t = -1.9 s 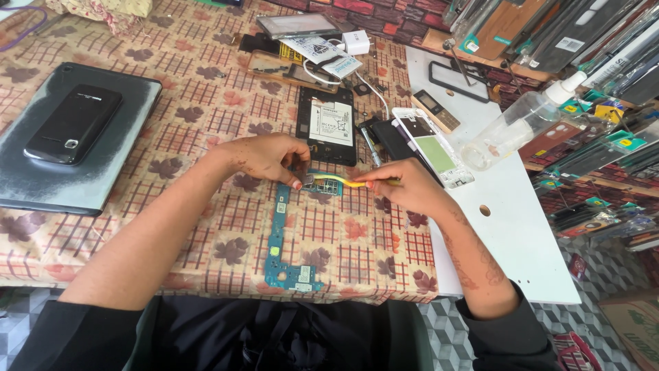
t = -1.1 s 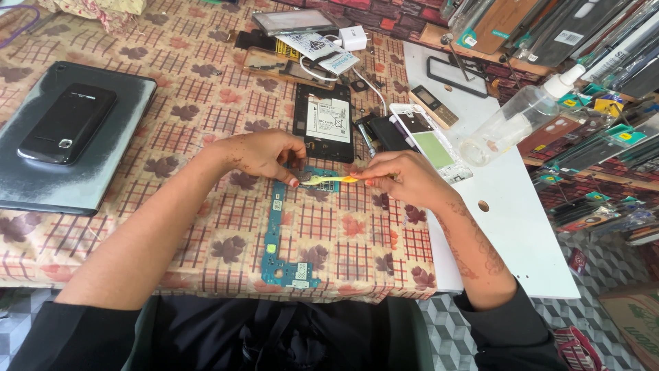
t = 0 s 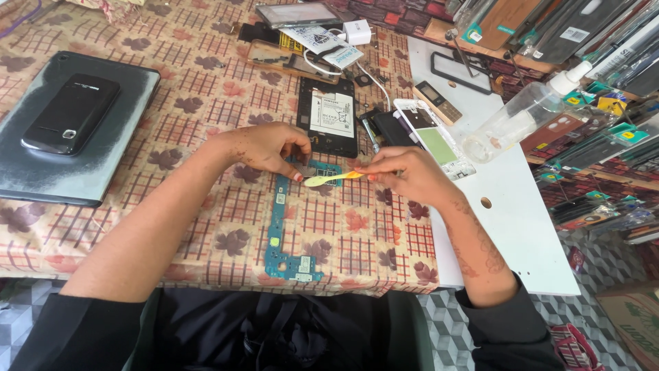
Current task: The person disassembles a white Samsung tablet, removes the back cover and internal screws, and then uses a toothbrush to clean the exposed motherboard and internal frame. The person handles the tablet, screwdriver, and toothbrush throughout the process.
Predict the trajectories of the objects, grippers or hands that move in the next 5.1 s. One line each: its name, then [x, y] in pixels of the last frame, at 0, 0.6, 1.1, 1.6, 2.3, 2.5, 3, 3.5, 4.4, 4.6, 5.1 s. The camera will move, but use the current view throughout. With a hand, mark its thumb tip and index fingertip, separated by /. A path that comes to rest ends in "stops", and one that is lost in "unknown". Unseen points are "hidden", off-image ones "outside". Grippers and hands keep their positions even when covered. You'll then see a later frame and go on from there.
yellow and orange toothbrush: [350, 175] [362, 165] [361, 166] [357, 167] [363, 155] [359, 164] [354, 160] [350, 161] stops
left hand: [299, 185]/[304, 162] [299, 185]/[305, 166] [304, 178]/[296, 165] [303, 179]/[297, 164] [303, 179]/[297, 165] [303, 179]/[297, 165] [304, 178]/[296, 166] [294, 177]/[288, 160] [294, 175]/[286, 161] [295, 173]/[286, 159] [293, 172]/[279, 159]
right hand: [378, 180]/[362, 170] [383, 170]/[370, 159] [381, 171]/[370, 162] [379, 172]/[366, 162] [389, 163]/[374, 154] [381, 170]/[367, 160] [376, 168]/[362, 156] [374, 169]/[359, 159] [367, 171]/[353, 161] [368, 166]/[357, 154] [372, 170]/[356, 161]

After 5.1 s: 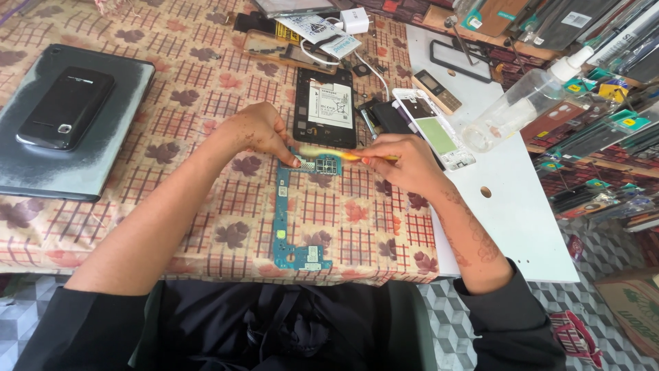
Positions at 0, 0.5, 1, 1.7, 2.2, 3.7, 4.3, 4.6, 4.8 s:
yellow and orange toothbrush: [348, 156] [350, 152] [351, 156] [362, 158] [361, 157] [360, 157] [362, 149] [368, 151] [368, 151]
left hand: [292, 165]/[278, 152] [291, 165]/[279, 154] [290, 165]/[278, 153] [290, 164]/[276, 152] [293, 165]/[277, 156] [299, 169]/[286, 152] [299, 168]/[280, 152] [304, 172]/[309, 159] [302, 175]/[311, 163]
right hand: [372, 163]/[356, 153] [375, 162]/[359, 150] [377, 162]/[361, 151] [383, 161]/[372, 153] [380, 163]/[368, 153] [380, 163]/[367, 153] [384, 158]/[372, 147] [389, 158]/[378, 149] [391, 159]/[378, 148]

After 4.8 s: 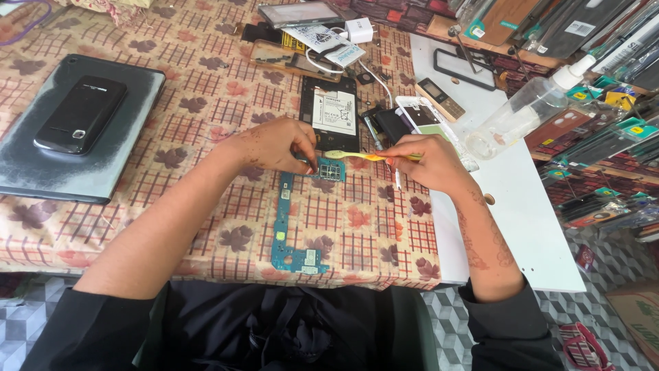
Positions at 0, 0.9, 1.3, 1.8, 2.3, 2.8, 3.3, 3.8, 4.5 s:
yellow and orange toothbrush: [371, 157] [373, 156] [374, 164] [372, 166] [362, 168] [367, 168] [372, 165] [372, 166] [362, 167]
right hand: [394, 165]/[381, 154] [392, 164]/[381, 154] [395, 171]/[381, 159] [391, 172]/[381, 163] [382, 175]/[372, 165] [386, 174]/[377, 165] [390, 171]/[381, 161] [392, 173]/[383, 164] [382, 174]/[369, 162]

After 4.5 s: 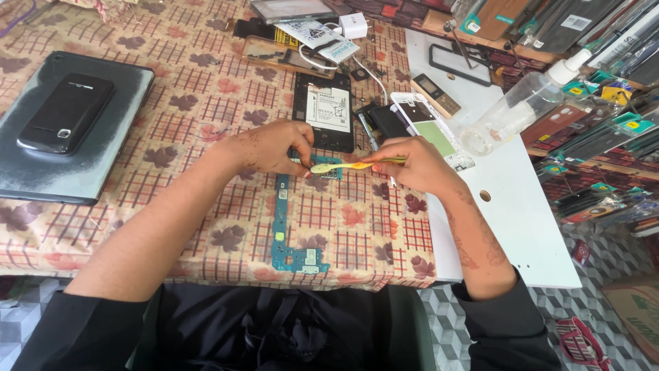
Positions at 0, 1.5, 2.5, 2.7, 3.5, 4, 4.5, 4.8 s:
yellow and orange toothbrush: [358, 165] [384, 173] [352, 162] [361, 150] [326, 168] [340, 167] [332, 170] [340, 157]
left hand: [304, 180]/[304, 169] [306, 180]/[302, 170] [303, 180]/[305, 169] [292, 179]/[296, 158] [280, 190]/[283, 154] [275, 194]/[286, 152] stops
right hand: [378, 172]/[365, 160] [403, 176]/[393, 168] [369, 170]/[357, 158] [377, 158]/[367, 145] [348, 173]/[336, 166] [362, 172]/[350, 163] [354, 172]/[340, 165] [362, 163]/[351, 155]

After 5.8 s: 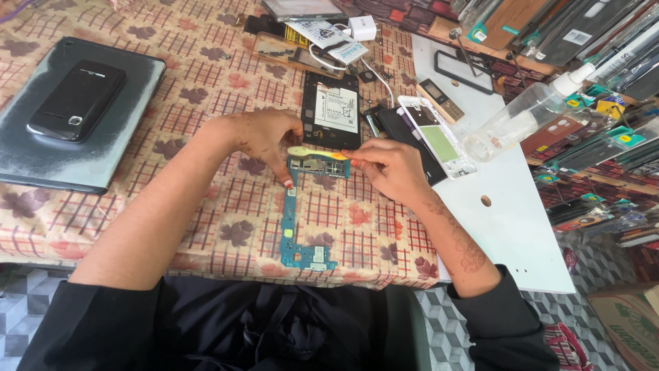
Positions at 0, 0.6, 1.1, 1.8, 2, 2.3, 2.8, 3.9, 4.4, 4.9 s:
yellow and orange toothbrush: [337, 156] [336, 165] [348, 161] [332, 167] [330, 179] [329, 196] [334, 178] [341, 161] [339, 171] [334, 187]
blue C-shaped motherboard: [290, 202] [289, 201] [290, 201] [289, 200] [288, 200] [289, 199] [288, 201] [297, 171] stops
left hand: [285, 188]/[295, 144] [294, 154]/[295, 144] [292, 155]/[294, 144] [297, 163]/[292, 145] [296, 163]/[292, 146] [296, 164]/[292, 145] [296, 164]/[292, 145] [313, 154]/[322, 127] [302, 158]/[323, 132] [304, 161]/[323, 132]
right hand: [359, 162]/[346, 154] [363, 168]/[347, 160] [371, 165]/[358, 157] [356, 172]/[345, 163] [351, 181]/[339, 173] [348, 200]/[336, 193] [357, 181]/[345, 173] [364, 169]/[350, 158] [362, 178]/[349, 172] [364, 191]/[344, 182]

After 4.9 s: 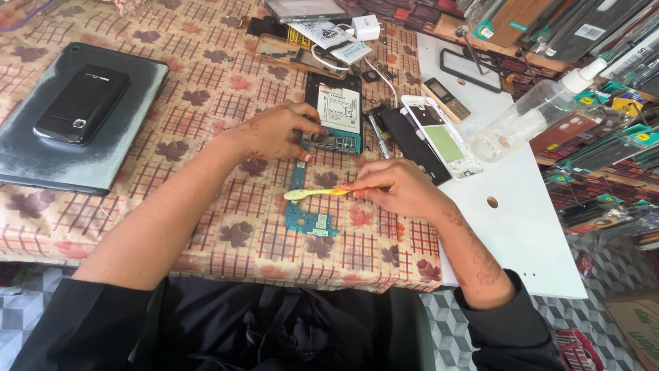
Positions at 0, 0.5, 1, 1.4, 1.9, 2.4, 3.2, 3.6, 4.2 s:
yellow and orange toothbrush: [336, 191] [342, 177] [343, 188] [345, 177] [341, 177] [341, 177] [330, 200] [351, 205] [353, 197]
left hand: [306, 164]/[325, 135] [306, 163]/[324, 135] [299, 185]/[322, 137] stops
right hand: [365, 194]/[345, 185] [366, 182]/[354, 173] [365, 197]/[350, 184] [367, 182]/[355, 172] [369, 181]/[354, 172] [367, 180]/[352, 172] [362, 200]/[336, 193] [373, 202]/[354, 196] [372, 195]/[357, 189]

